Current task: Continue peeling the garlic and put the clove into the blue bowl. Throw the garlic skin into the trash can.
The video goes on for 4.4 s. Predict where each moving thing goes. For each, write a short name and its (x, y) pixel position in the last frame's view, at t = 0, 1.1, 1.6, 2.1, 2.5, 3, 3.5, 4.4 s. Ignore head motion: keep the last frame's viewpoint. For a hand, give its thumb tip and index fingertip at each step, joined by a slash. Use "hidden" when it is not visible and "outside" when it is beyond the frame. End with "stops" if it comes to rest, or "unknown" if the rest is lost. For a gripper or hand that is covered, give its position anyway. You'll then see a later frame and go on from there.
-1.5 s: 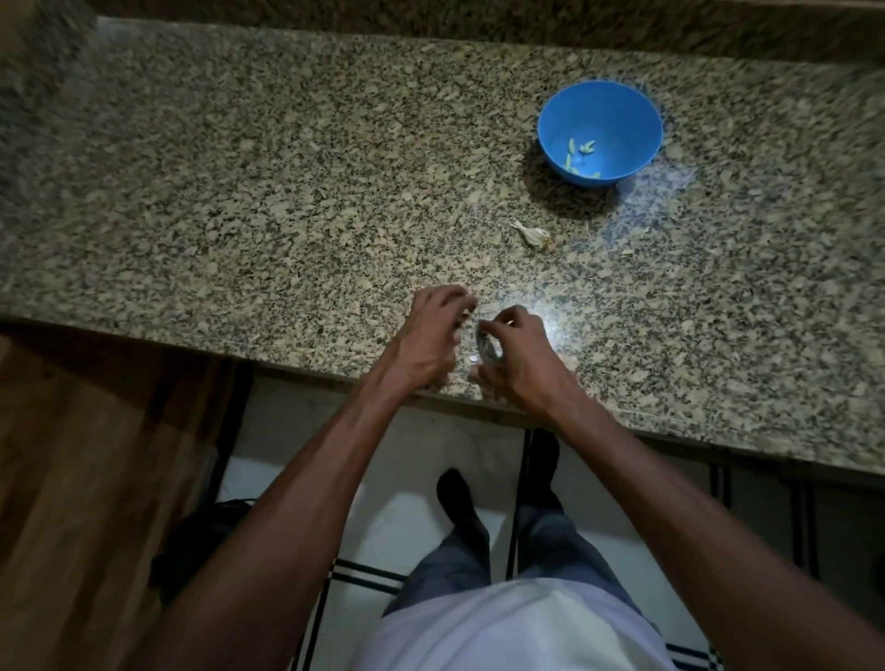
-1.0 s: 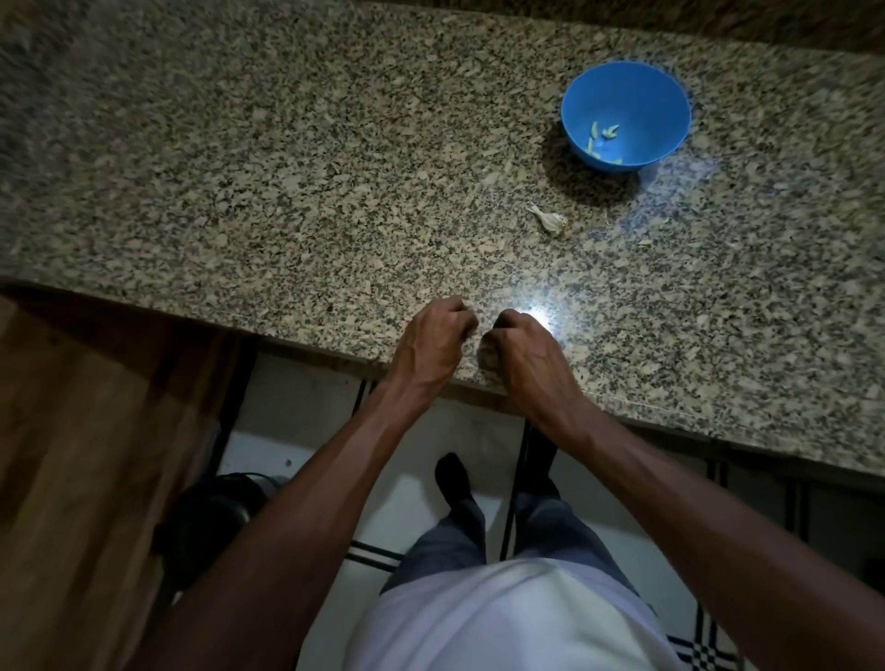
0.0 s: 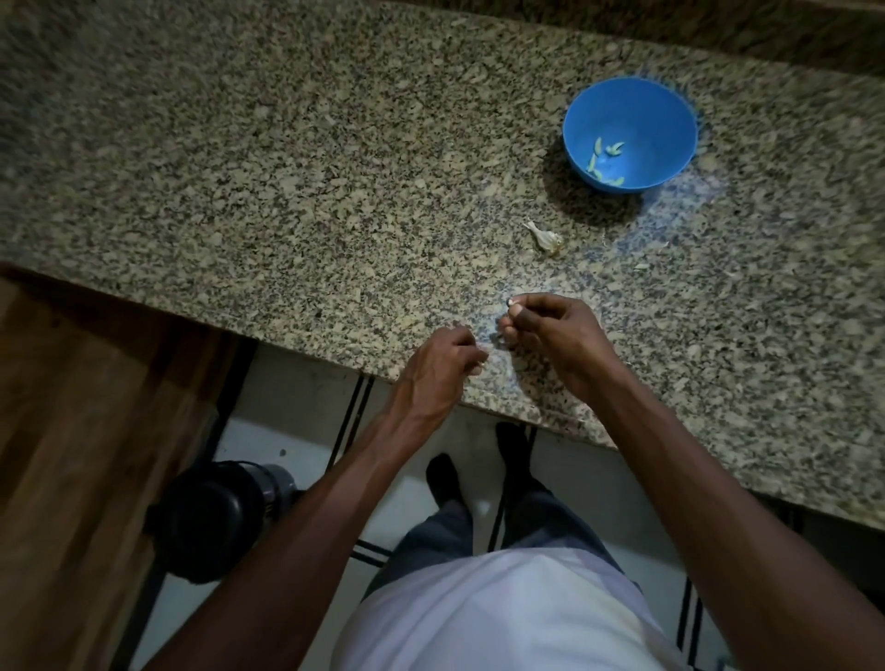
bunch of garlic skin scraps: (510, 304) outside outside (117, 564) hidden hidden hidden hidden
left hand: (473, 367)/(478, 361) (3, 631)/outside outside (122, 598)/(124, 595) (195, 560)/(192, 556) (171, 549)/(189, 538) (145, 523)/(162, 513) (288, 308)/(301, 315)
right hand: (514, 310)/(510, 310) (11, 554)/outside outside (115, 570)/(127, 560) (209, 512)/(200, 525) (181, 536)/(182, 533) (143, 494)/(157, 476) (423, 322)/(438, 296)

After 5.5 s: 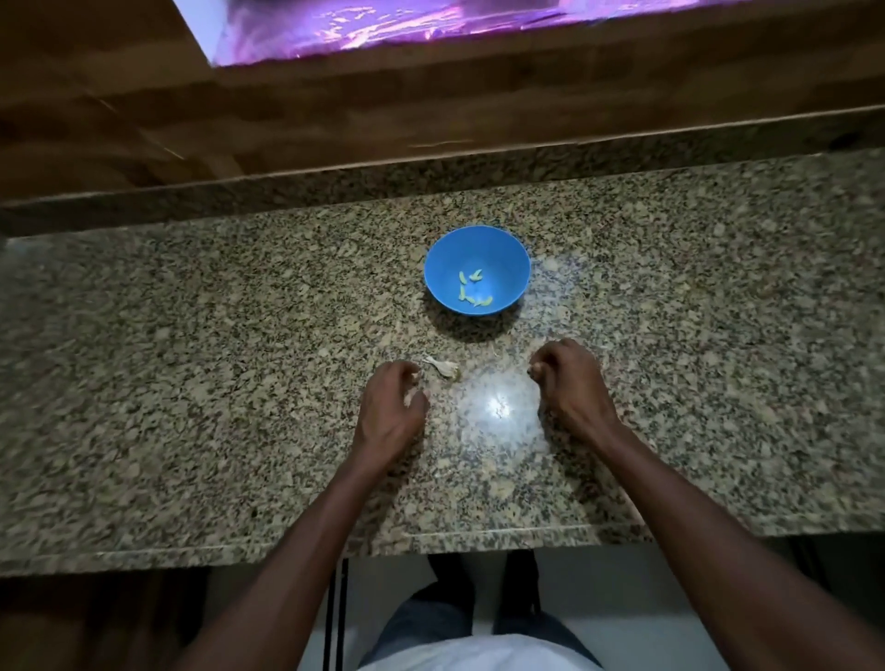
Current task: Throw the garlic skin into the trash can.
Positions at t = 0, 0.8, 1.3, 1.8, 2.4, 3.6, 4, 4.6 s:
garlic bulb: (444, 367) (447, 370) (451, 367) (472, 366) (477, 370) (468, 388) (465, 376) (474, 377)
garlic clove: hidden hidden hidden hidden hidden hidden (436, 399) (480, 401)
left hand: (423, 391)/(417, 371) (440, 377)/(436, 364) (422, 375)/(423, 342) (466, 367)/(458, 360) (469, 370)/(462, 372) (462, 391)/(461, 406) (439, 402)/(434, 384) (479, 405)/(471, 402)
right hand: (549, 365)/(539, 373) (460, 361)/(457, 361) (461, 364)/(461, 351) (475, 366)/(473, 351) (476, 377)/(477, 362) (476, 394)/(471, 383) (467, 368)/(466, 353) (483, 405)/(478, 405)

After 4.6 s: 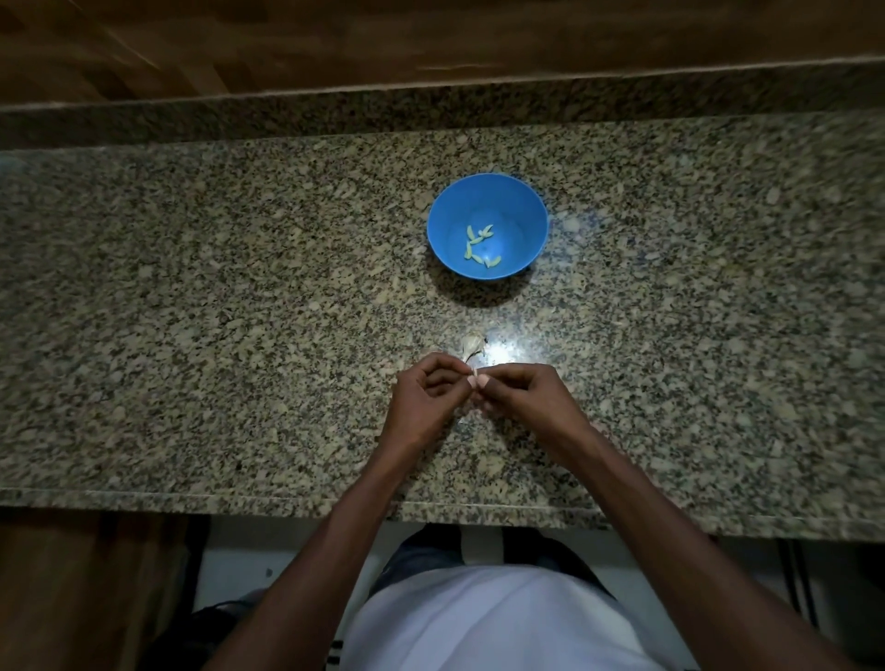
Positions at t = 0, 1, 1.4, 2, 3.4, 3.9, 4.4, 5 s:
garlic clove: (476, 375) hidden hidden hidden (463, 369) (459, 357) (467, 354) (457, 349)
left hand: (474, 379)/(466, 375) (449, 387)/(432, 356) (447, 388)/(431, 360) (446, 389)/(433, 360) (460, 375)/(469, 378) (453, 355)/(457, 360) (462, 354)/(473, 364) (455, 352)/(460, 355)
right hand: (478, 380)/(473, 379) (512, 385)/(508, 388) (507, 388)/(505, 389) (505, 393)/(505, 391) (472, 368)/(471, 370) (462, 361)/(465, 357) (479, 364)/(478, 356) (470, 363)/(464, 349)

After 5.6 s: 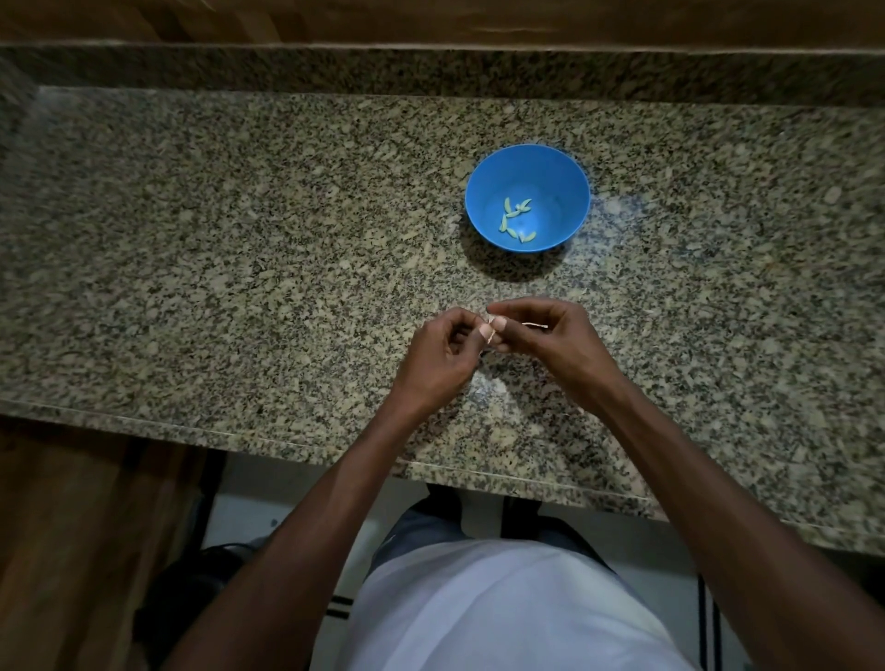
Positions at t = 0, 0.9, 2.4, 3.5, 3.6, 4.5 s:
garlic clove: (489, 322) (493, 337) (493, 327) (473, 330) (470, 331) (465, 323)
left hand: (486, 326)/(485, 335) (485, 338)/(482, 328) (484, 325)/(483, 320) (468, 327)/(466, 328) (464, 329)/(464, 329) (457, 322)/(456, 324)
right hand: (497, 323)/(492, 311) (502, 335)/(508, 314) (501, 329)/(508, 317) (481, 329)/(479, 326) (476, 333)/(477, 328) (488, 326)/(482, 329)

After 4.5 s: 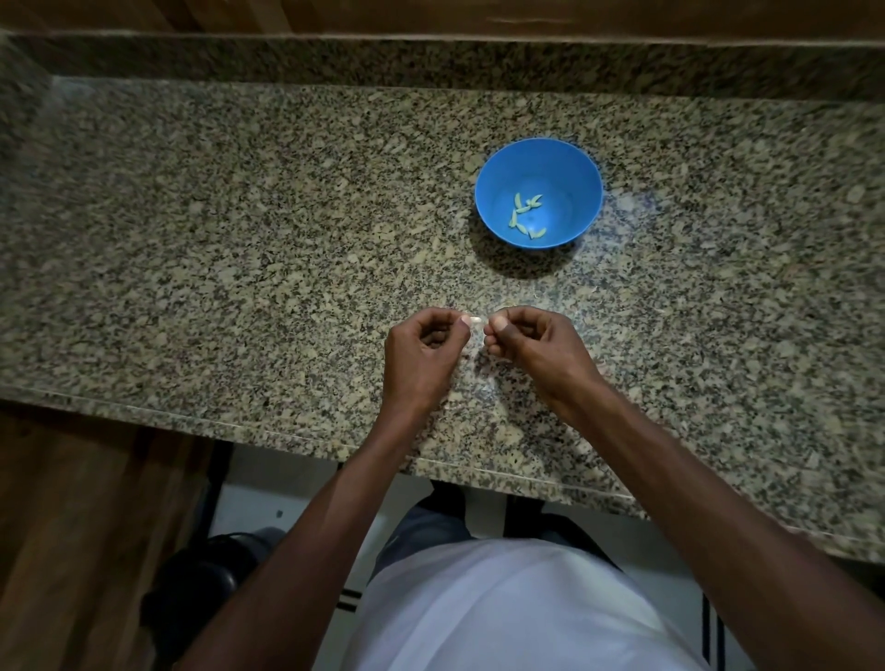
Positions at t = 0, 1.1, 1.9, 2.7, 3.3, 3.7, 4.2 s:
garlic clove: (473, 320) (471, 322) (487, 318) (492, 322) (491, 333) (486, 326) (488, 320)
left hand: (465, 319)/(463, 321) (468, 319)/(466, 321) (478, 317)/(476, 320) (485, 318)/(487, 317) (485, 330)/(488, 329) (481, 322)/(482, 324) (481, 318)/(480, 319)

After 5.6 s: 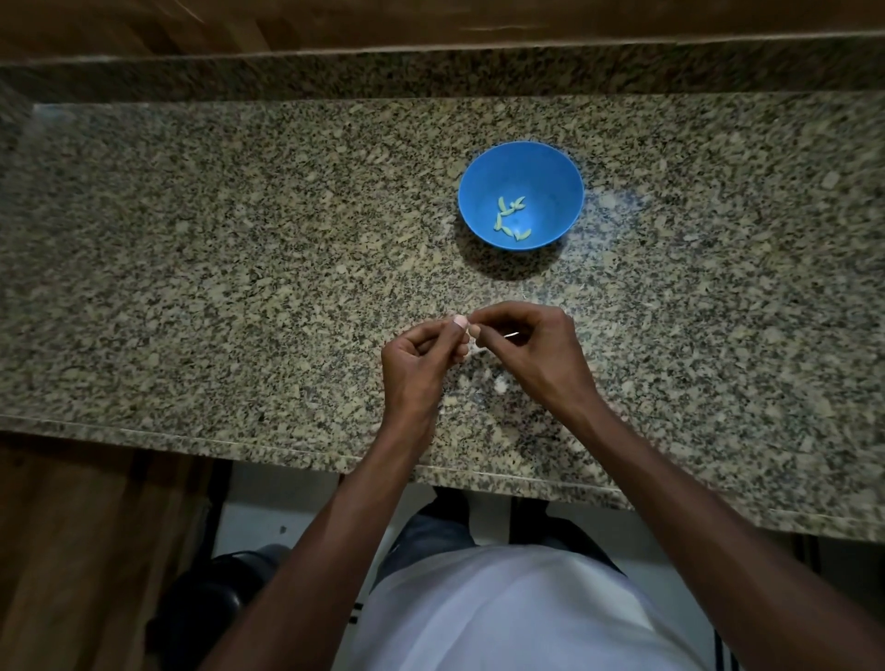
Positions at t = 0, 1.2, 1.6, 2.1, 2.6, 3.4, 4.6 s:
garlic clove: (466, 327) (465, 321) (478, 326) (479, 327) (467, 315) (530, 322) hidden
left hand: (459, 325)/(460, 328) (453, 323)/(456, 326) (467, 326)/(470, 326) (471, 328)/(472, 330) (458, 320)/(459, 325) (526, 318)/(520, 318) (425, 354)/(427, 345)
right hand: (473, 325)/(472, 319) (512, 324)/(502, 331) (490, 327)/(481, 322) (486, 321)/(488, 329) (509, 326)/(512, 329) (533, 325)/(536, 321) (511, 369)/(501, 358)

